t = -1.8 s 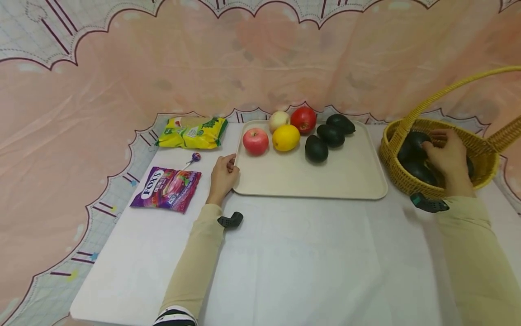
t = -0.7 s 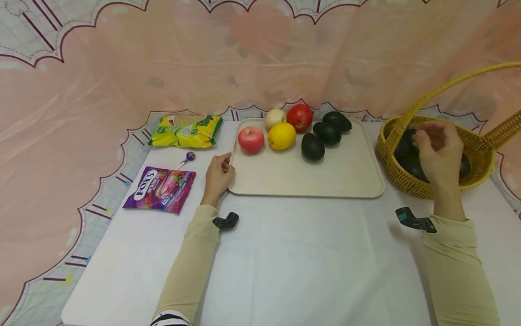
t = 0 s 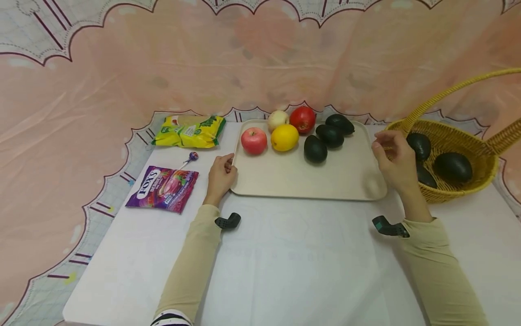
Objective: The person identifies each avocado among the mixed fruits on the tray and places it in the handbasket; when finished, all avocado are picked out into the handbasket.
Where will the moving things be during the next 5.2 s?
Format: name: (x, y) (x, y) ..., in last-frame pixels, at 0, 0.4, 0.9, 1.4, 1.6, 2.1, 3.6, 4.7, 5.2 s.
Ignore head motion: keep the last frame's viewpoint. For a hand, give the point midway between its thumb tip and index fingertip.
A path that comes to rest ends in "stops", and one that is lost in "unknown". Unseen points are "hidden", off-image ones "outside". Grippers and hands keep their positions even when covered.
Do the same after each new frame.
dark green avocado: (315, 149) (315, 149) (315, 149) (315, 149) (315, 149) (316, 152) (351, 159) (396, 162) (422, 161)
right hand: (369, 141) (338, 147) (314, 151) (306, 149) (307, 150) (308, 152) (340, 159) (389, 160) (418, 157)

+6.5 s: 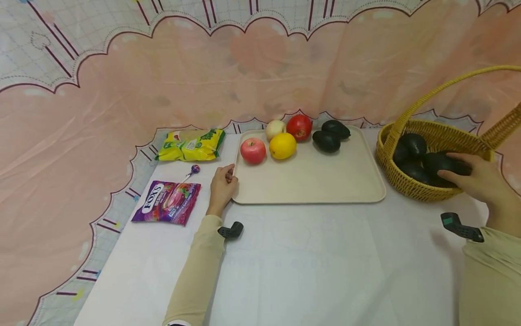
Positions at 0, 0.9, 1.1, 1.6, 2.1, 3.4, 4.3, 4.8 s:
right hand: (438, 162) (431, 164) (431, 165) (432, 158) (421, 151) (345, 149) (325, 139) (324, 140)

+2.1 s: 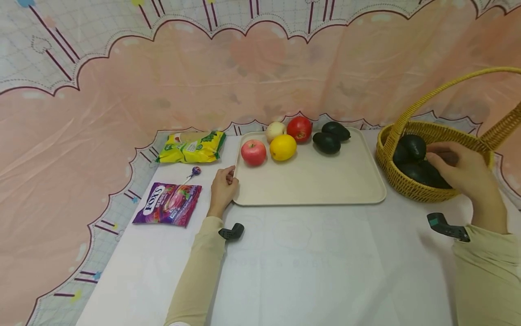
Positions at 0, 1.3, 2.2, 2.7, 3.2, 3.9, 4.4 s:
dark green avocado: (326, 143) (326, 143) (326, 141) (327, 142) (332, 142) (334, 146) (343, 150)
right hand: (421, 153) (346, 151) (325, 140) (324, 142) (329, 142) (331, 146) (335, 149)

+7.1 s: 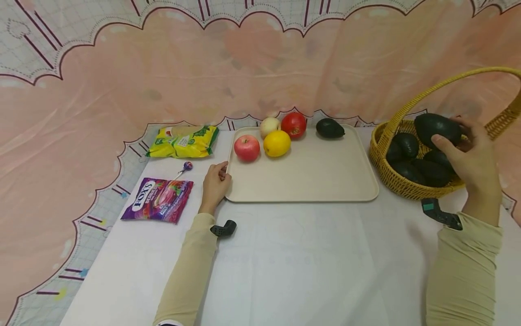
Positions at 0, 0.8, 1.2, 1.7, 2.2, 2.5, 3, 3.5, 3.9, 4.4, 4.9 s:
dark green avocado: (438, 130) (429, 137) (433, 135) (434, 133) (434, 140) (434, 140) (431, 143) stops
right hand: (438, 128) (424, 132) (430, 130) (430, 128) (431, 136) (431, 137) (431, 137) (429, 137) (424, 140) (403, 148) (375, 157)

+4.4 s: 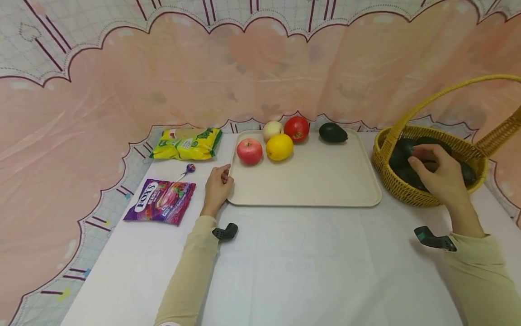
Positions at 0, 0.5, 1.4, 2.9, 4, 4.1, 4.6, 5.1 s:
dark green avocado: (333, 133) (333, 133) (333, 133) (331, 136) (326, 150) (327, 151) (335, 157) (354, 155)
right hand: (406, 154) (377, 163) (342, 150) (322, 135) (319, 144) (319, 146) (326, 151) (345, 150)

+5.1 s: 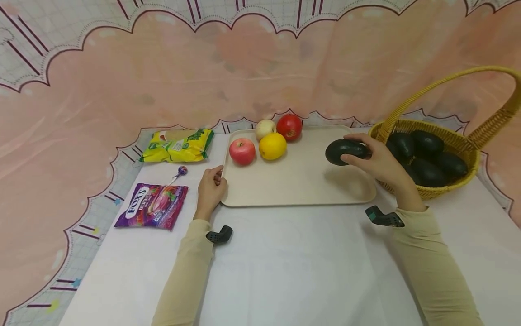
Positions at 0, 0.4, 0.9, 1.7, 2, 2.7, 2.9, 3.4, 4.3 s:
dark green avocado: (348, 152) (368, 150) (387, 150) (413, 150) (417, 153) (416, 154) stops
right hand: (339, 147) (360, 144) (381, 146) (407, 145) (407, 146) (407, 148) (406, 147) stops

